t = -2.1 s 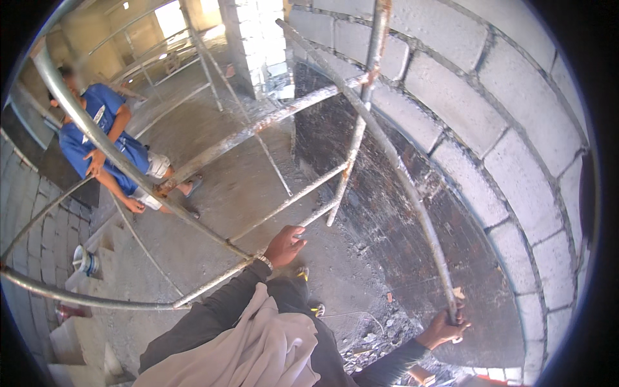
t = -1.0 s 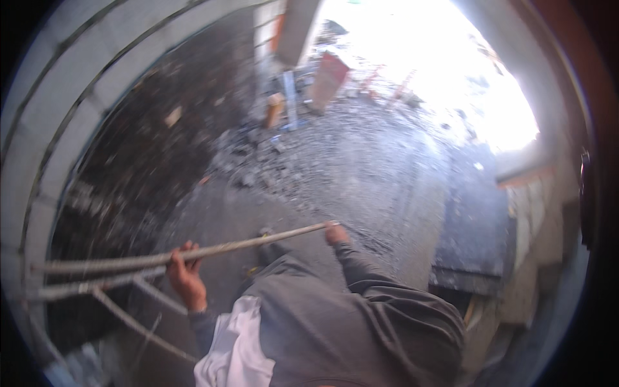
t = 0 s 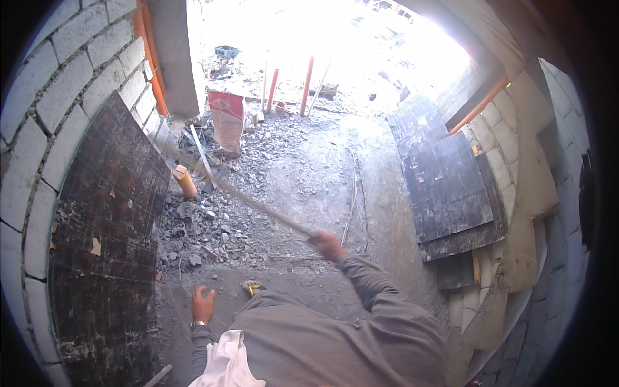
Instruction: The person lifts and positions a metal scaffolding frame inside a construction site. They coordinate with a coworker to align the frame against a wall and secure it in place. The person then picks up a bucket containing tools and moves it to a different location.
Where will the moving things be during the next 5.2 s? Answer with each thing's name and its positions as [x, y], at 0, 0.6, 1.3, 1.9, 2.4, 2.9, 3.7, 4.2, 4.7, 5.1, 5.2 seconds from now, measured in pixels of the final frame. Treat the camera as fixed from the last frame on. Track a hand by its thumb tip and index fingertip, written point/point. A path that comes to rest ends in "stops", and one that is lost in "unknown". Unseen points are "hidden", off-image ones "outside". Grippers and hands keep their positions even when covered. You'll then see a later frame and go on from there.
long metal pipe: [274, 213] [392, 191] hidden hidden hidden hidden hidden hidden hidden hidden hidden
metal scaffolding frame: [158, 377] [158, 377] [158, 377] [158, 377] outside outside outside outside outside stops
left hand: [212, 293]/[202, 287] [217, 341]/[215, 344] [234, 373]/[235, 376] outside outside outside unknown
right hand: [308, 242]/[310, 239] [271, 268]/[271, 265] [288, 277]/[287, 275] [224, 262]/[220, 261] [210, 364]/[213, 363] outside outside [121, 385]/outside outside stops

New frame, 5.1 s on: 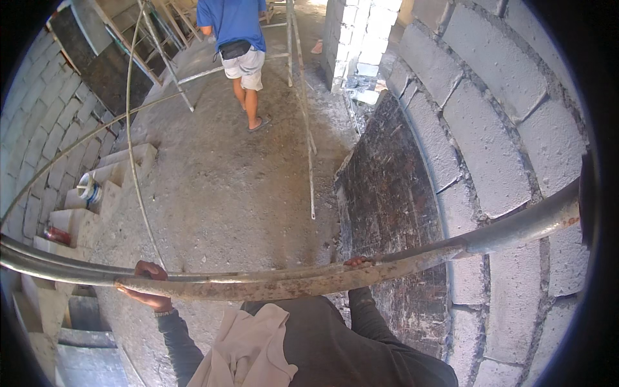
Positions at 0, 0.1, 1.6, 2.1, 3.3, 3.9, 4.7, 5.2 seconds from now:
metal scaffolding frame: [247, 281] [246, 281] [250, 283] [250, 282] [258, 280] [233, 269] [266, 237] [269, 263]
left hand: [118, 289]/[152, 274] [118, 289]/[151, 275] [119, 293]/[151, 278] [119, 293]/[150, 278] [132, 283]/[171, 264] [156, 263]/[188, 244] [180, 257]/[215, 244] [194, 265]/[209, 261]
right hand: [377, 261]/[366, 254] [377, 261]/[366, 254] [380, 270]/[369, 262] [380, 266]/[368, 259] [394, 268]/[380, 264] [378, 283]/[356, 285] [296, 290]/[299, 299] [280, 280]/[282, 280]

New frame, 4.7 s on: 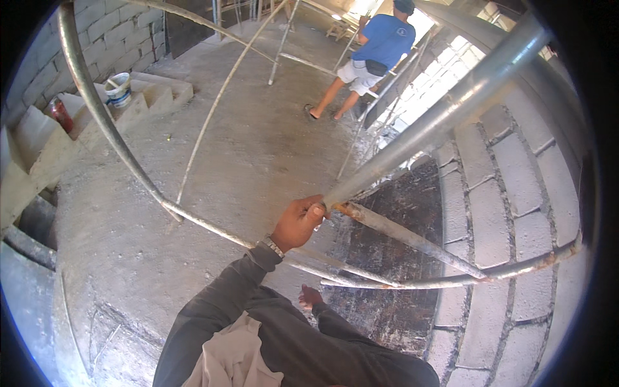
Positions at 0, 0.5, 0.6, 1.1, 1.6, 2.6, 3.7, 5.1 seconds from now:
metal scaffolding frame: [314, 224] [294, 242] [275, 246] [228, 224] stops
left hand: [316, 208]/[326, 210] [311, 221]/[312, 223] [298, 225]/[298, 222] [149, 311]/[149, 308] [141, 321]/[143, 319] [130, 312]/[128, 310] [86, 169]/[87, 167] [105, 123]/[104, 124]
right hand: [300, 283]/[296, 293] [283, 269]/[282, 271] [283, 269]/[282, 269] [229, 273]/[237, 276] [204, 268]/[213, 272] [144, 234]/[155, 234] [145, 194]/[150, 195] [110, 87]/[113, 91]

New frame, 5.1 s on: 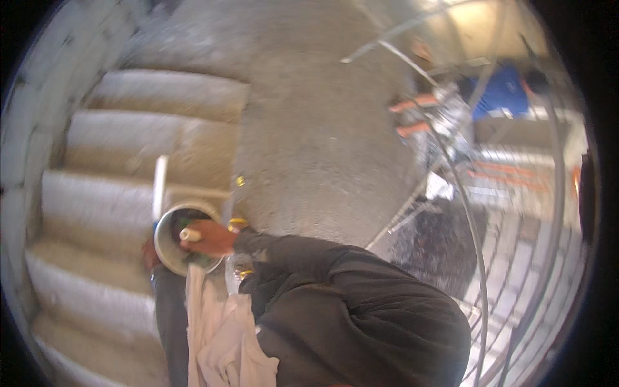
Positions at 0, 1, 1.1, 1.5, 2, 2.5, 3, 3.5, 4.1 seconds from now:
hammer with pale wood and blue handle: [158, 208] [90, 136] [96, 128] [397, 292] outside outside [347, 349] [237, 312] [163, 320]
small wooden-handled hand tool: [194, 235] [296, 289] [301, 295] [308, 307] [327, 346] [331, 356] [308, 329] [283, 286] [197, 221]
left hand: [162, 233]/[154, 231] [132, 195]/[124, 195] [133, 194]/[125, 193] [371, 288]/[370, 277] outside outside [333, 364]/[322, 362] [243, 338]/[234, 331] [200, 335]/[203, 340]
right hand: [186, 243]/[191, 237] [293, 296]/[295, 286] [297, 304]/[300, 295] [304, 315]/[304, 310] [329, 345]/[331, 341] [337, 351]/[332, 345] [308, 328]/[307, 325] [280, 290]/[279, 283] [228, 224]/[226, 216]

